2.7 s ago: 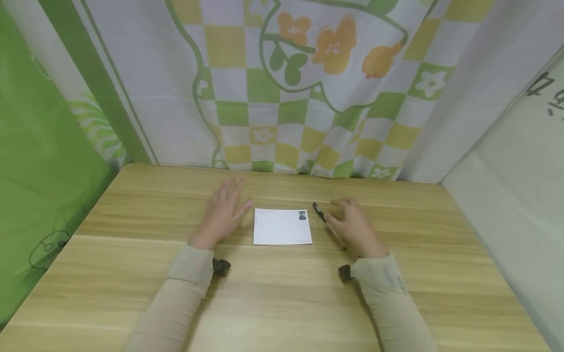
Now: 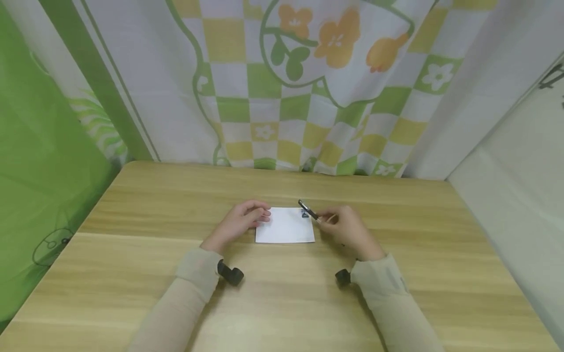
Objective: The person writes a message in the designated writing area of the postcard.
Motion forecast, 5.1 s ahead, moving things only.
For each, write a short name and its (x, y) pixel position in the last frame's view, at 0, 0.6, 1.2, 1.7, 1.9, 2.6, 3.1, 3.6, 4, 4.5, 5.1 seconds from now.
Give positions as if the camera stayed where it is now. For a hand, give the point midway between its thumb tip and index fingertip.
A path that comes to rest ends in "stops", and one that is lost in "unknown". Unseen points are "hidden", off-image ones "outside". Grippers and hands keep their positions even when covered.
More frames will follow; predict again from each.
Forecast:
clear pen with black grip: (321, 220) (308, 228) (301, 233) (302, 234) (298, 233) (303, 222) (308, 214) (312, 214) stops
pen cap with black clip: (303, 204) (285, 210) (278, 216) (279, 218) (276, 216) (276, 211) (280, 210) (283, 213) (285, 216) (283, 218) (283, 221)
left hand: (271, 208) (275, 208) (280, 213) (280, 214) (278, 212) (277, 208) (280, 209) (284, 213) (287, 216) (286, 219) (286, 221)
right hand: (321, 220) (307, 226) (301, 230) (302, 230) (304, 227) (300, 221) (301, 215) (299, 215) stops

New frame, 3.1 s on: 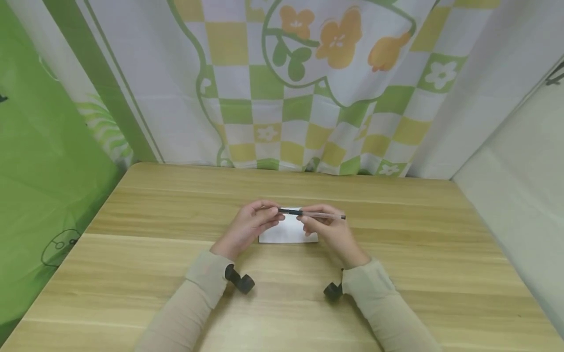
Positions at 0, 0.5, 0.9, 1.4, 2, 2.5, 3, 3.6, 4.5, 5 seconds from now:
clear pen with black grip: (311, 214) (315, 214) (316, 214) (315, 216) (315, 217) (316, 218) (328, 211) stops
pen cap with black clip: (283, 210) (286, 214) (287, 217) (285, 218) (285, 221) (286, 222) (282, 217) (267, 204) (242, 193) (235, 195)
left hand: (283, 209) (286, 213) (290, 216) (289, 220) (289, 222) (289, 222) (284, 218) (270, 207) (245, 197) (239, 199)
right hand: (304, 215) (302, 215) (302, 215) (299, 217) (300, 218) (301, 219) (312, 211) stops

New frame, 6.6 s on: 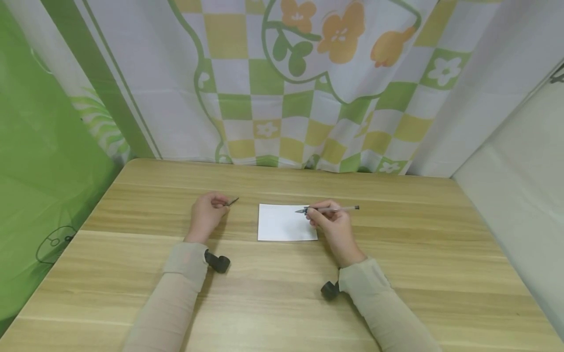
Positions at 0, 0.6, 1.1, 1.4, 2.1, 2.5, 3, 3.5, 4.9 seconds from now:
clear pen with black grip: (327, 209) (326, 210) (326, 209) (326, 210) (322, 202) (308, 196) (296, 195) (292, 196) (285, 201)
left hand: (233, 204) (238, 198) (256, 200) (266, 207) (266, 216) unknown
right hand: (312, 208) (312, 208) (312, 209) (312, 208) (306, 200) (295, 194) (286, 193) (283, 196) (277, 205)

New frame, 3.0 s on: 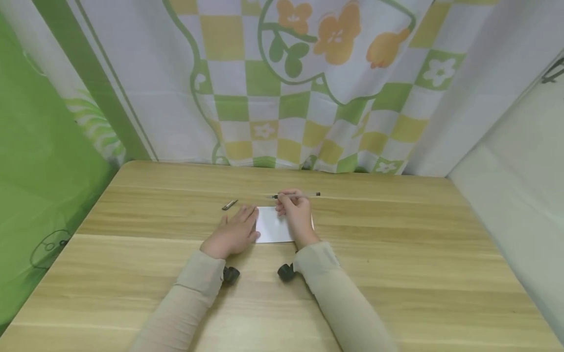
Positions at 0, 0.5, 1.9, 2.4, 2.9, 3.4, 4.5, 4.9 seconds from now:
clear pen with black grip: (293, 196) (289, 197) (283, 202) stops
right hand: (283, 194) (280, 197) (275, 206) stops

